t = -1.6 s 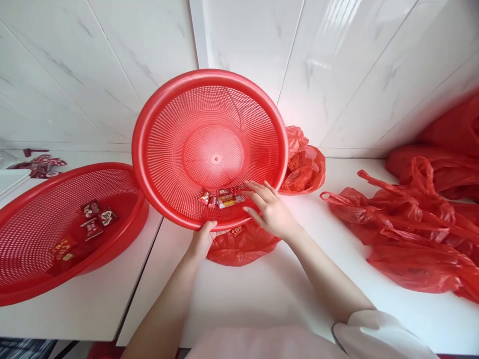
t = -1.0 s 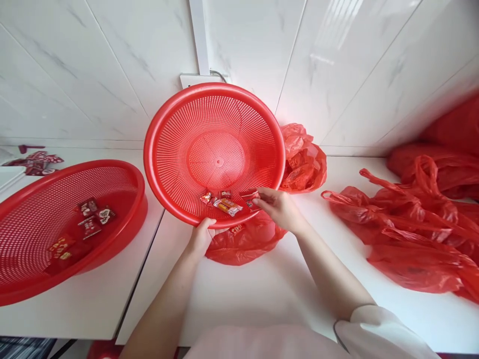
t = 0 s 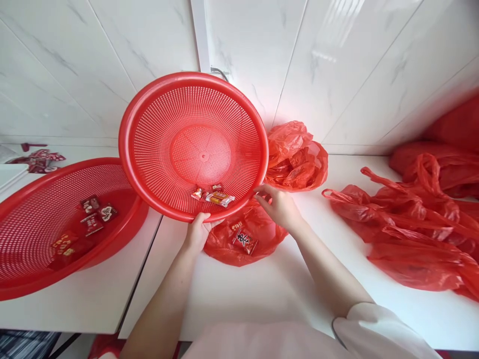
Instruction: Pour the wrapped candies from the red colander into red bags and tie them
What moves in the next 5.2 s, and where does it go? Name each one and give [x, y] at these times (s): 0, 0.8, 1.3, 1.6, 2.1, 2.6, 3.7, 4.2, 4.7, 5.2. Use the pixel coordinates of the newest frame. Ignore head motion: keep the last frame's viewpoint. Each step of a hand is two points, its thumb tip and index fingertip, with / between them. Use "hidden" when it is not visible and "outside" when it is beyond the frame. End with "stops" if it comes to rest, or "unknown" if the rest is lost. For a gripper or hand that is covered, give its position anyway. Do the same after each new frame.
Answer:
red plastic colander: [195, 148] [202, 142] [192, 147] [195, 146] [193, 146] [194, 147] [195, 146] [249, 156] [193, 143] [190, 144]
yellow and white wrapped candy: [221, 199] [247, 198] [251, 198] [252, 199] [249, 204] [246, 204] [253, 221] stops
small red wrapped candy: [207, 196] [207, 195] [206, 195] [207, 196] [206, 195] [206, 195] [209, 196] [233, 209] [252, 208] [261, 232]
small dark red wrapped candy: [217, 187] [218, 187] [217, 187] [219, 188] [217, 187] [217, 187] [220, 188] [246, 200] [218, 190] [217, 190]
red and gold wrapped candy: [198, 193] [200, 191] [197, 192] [198, 194] [197, 193] [197, 193] [200, 194] [225, 205] [199, 194] [199, 195]
left hand: [211, 213]/[214, 207] [214, 215]/[218, 203] [209, 212]/[215, 206] [210, 211]/[217, 207] [210, 211]/[215, 206] [210, 211]/[217, 206] [214, 213]/[220, 208] [235, 228]/[239, 214] [212, 212]/[215, 202] [211, 212]/[213, 201]
right hand: [258, 198]/[254, 193] [254, 193]/[244, 196] [249, 203]/[243, 197] [247, 203]/[243, 200] [246, 210]/[249, 202] [244, 214]/[245, 192] [255, 206]/[248, 202] [237, 227]/[228, 204] [250, 208]/[247, 203] [262, 205]/[254, 204]

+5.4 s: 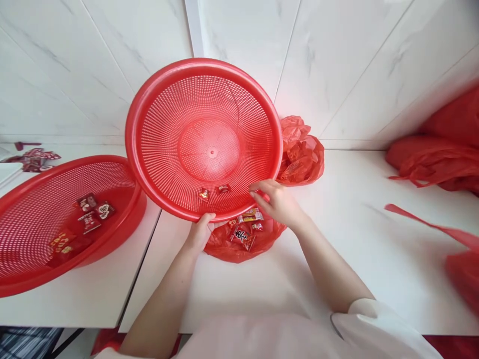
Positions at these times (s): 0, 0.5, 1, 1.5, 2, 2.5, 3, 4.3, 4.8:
red plastic colander: [204, 141] [226, 147] [180, 136] [209, 136] [215, 144] [171, 141] [210, 120] hidden [7, 273]
small dark red wrapped candy: [223, 188] [240, 210] [243, 207] hidden hidden hidden hidden hidden hidden
red and gold wrapped candy: [204, 193] [212, 196] [191, 191] [209, 195] [233, 211] [233, 225] [233, 225] hidden hidden
left hand: [217, 213]/[221, 202] [223, 216]/[228, 205] [204, 208]/[208, 199] [222, 215]/[226, 202] [222, 216]/[227, 205] [201, 208]/[205, 205] [195, 235]/[191, 214] unknown
right hand: [253, 195]/[248, 192] [242, 220]/[232, 210] [247, 205]/[243, 200] [241, 207]/[234, 198] [239, 219]/[228, 212] [257, 202]/[240, 186] [272, 187]/[276, 175] [227, 229]/[225, 212] [122, 251]/[124, 231]

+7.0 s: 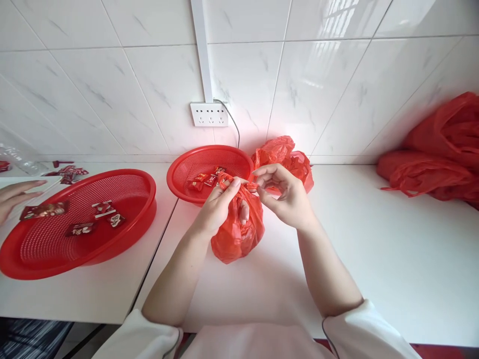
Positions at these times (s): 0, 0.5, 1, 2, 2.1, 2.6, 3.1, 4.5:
red plastic bag: [238, 225] [226, 224] [235, 218] [256, 204] [258, 208] [258, 228] [340, 230] [467, 228]
left hand: [240, 179]/[255, 187] [244, 203]/[239, 225] [234, 206]/[241, 209] [190, 194]/[198, 171] [195, 199]/[210, 178] [217, 215]/[228, 197] [213, 201]/[215, 192] [216, 204]/[218, 199]
right hand: [260, 190]/[257, 177] [264, 194]/[255, 185] [247, 189]/[246, 178] [360, 150]/[324, 157] [345, 153]/[320, 161] [254, 232]/[250, 207] [359, 220]/[345, 217] [275, 166]/[267, 168]

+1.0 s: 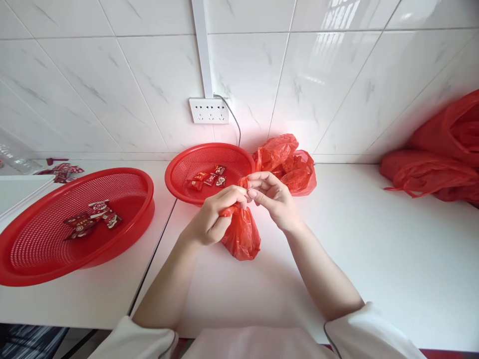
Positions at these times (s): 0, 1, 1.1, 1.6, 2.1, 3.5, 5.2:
red plastic bag: [240, 227] [261, 209] [263, 213] [261, 231] [344, 231] [478, 232] [478, 232]
red plastic bag: [276, 151] [276, 151] [276, 151] [276, 151] [276, 151] [271, 151] [237, 202]
left hand: [237, 211]/[245, 214] [190, 197]/[198, 173] [195, 202]/[211, 180] [219, 219]/[230, 199] [214, 204]/[215, 194] [217, 206]/[219, 201] [218, 207]/[209, 212]
right hand: [252, 193]/[250, 180] [375, 151]/[332, 158] [358, 154]/[329, 162] [257, 236]/[252, 209] [365, 222]/[349, 218] [278, 165]/[270, 167] [279, 175]/[285, 148]

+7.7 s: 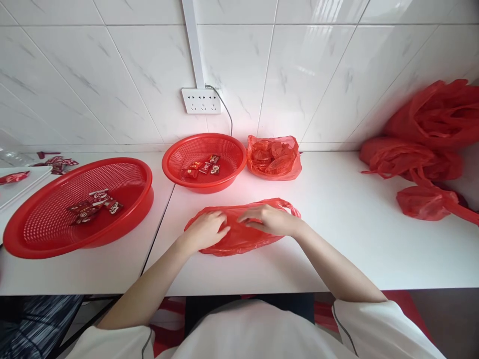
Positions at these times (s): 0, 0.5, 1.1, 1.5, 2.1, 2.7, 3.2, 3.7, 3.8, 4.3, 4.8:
red plastic colander: [204, 162] [204, 162] [203, 160] [211, 149] [229, 149] [210, 147] [219, 145] [224, 151] [230, 150] [221, 145] [207, 142]
red plastic bag: [239, 228] [237, 224] [231, 219] stops
red wrapped candy: hidden hidden [190, 172] [195, 173] [216, 191] [235, 197] [239, 217] stops
red candy with yellow lettering: hidden hidden [193, 164] [192, 157] [212, 187] [213, 182] [217, 183] [221, 185] [225, 188] [228, 196] [230, 202]
dark red and white wrapped candy: [205, 168] [205, 168] [204, 165] [211, 161] [217, 169] [223, 178] hidden hidden hidden [221, 179] [214, 176]
brown and white wrapped candy: [215, 170] [215, 170] [214, 167] [223, 167] [239, 181] [230, 181] hidden hidden hidden [231, 184] [223, 182]
pink and white wrapped candy: [214, 160] [214, 160] [212, 156] [223, 149] [238, 177] [229, 175] [235, 177] [238, 180] [240, 180] [235, 178] [226, 175]
left hand: [229, 229]/[226, 227] [221, 242]/[228, 209] [200, 184]/[205, 185] [210, 196]/[211, 193] [218, 200]/[221, 196] [209, 195]/[213, 190] [215, 198]/[218, 190] [218, 199]/[221, 195] [220, 201]/[223, 195] [212, 197]/[216, 191] [206, 195]/[208, 186]
right hand: [251, 226]/[240, 225] [259, 238]/[247, 219] [251, 204]/[245, 208] [245, 203]/[239, 200] [217, 205]/[216, 184] [239, 194]/[234, 191] [231, 193]/[229, 182] [225, 197]/[226, 189] [221, 199]/[223, 184] [231, 201]/[223, 195] [231, 200]/[223, 197]

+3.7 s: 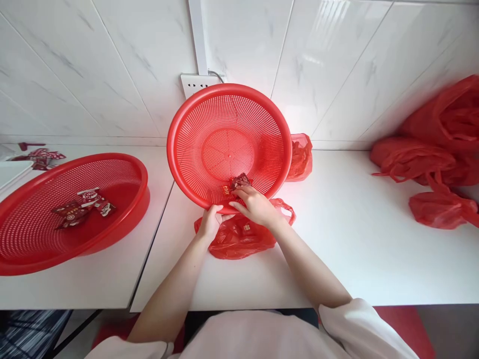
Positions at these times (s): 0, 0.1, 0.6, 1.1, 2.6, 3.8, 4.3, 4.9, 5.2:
red plastic colander: [230, 150] [236, 148] [226, 143] [211, 139] [218, 142] [219, 138] [233, 142] [218, 135] [216, 137]
red candy with yellow lettering: [227, 189] [231, 193] [236, 203] [238, 211] [224, 224] stops
dark red and white wrapped candy: hidden hidden [227, 183] [219, 179] [261, 220] stops
brown and white wrapped candy: hidden hidden [236, 187] [228, 184] [228, 184] [237, 207] [234, 237] stops
pink and white wrapped candy: [242, 181] [245, 180] [238, 178] [229, 174] [237, 176] [238, 179] [245, 185] stops
left hand: [223, 205]/[227, 200] [225, 207]/[228, 201] [217, 203]/[221, 195] [210, 200]/[212, 189] [215, 202]/[217, 195] [214, 201]/[219, 194] [223, 205]/[226, 198] [211, 200]/[213, 194] [211, 200]/[212, 193]
right hand: [232, 204]/[231, 193] [227, 205]/[229, 187] [239, 209]/[229, 202] [240, 209]/[229, 204] [263, 209]/[259, 206] [241, 211]/[237, 204] [242, 196]/[244, 184] [247, 191]/[243, 191] [248, 192]/[246, 192]

